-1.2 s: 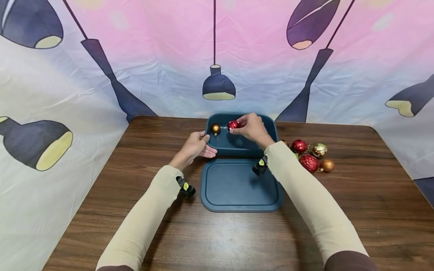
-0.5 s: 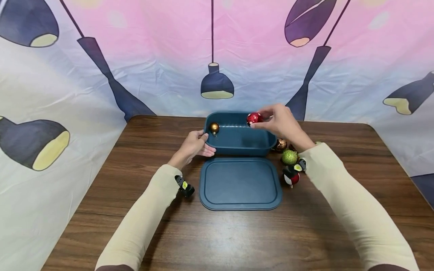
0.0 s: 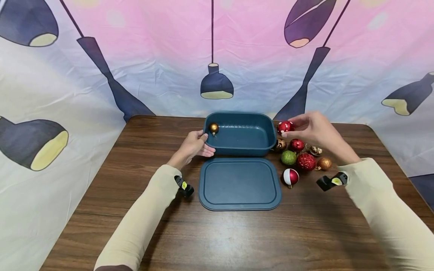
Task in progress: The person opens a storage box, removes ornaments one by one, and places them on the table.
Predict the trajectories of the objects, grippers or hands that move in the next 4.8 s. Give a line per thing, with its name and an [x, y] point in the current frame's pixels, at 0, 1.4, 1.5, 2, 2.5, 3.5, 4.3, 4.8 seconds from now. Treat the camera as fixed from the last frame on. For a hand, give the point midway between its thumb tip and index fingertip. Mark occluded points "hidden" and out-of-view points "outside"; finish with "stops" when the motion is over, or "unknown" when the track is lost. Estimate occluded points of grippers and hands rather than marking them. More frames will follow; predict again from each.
red ball ornament with white dots: [285, 128] [309, 181] stops
right hand: [279, 129] [306, 184] [306, 185] [305, 185] [306, 184] [265, 139] [215, 133] [210, 128]

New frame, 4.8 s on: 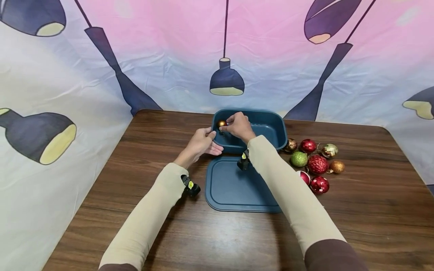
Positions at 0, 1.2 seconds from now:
small smooth gold ball ornament: [222, 125] [231, 118]
right hand: [218, 125] [225, 119]

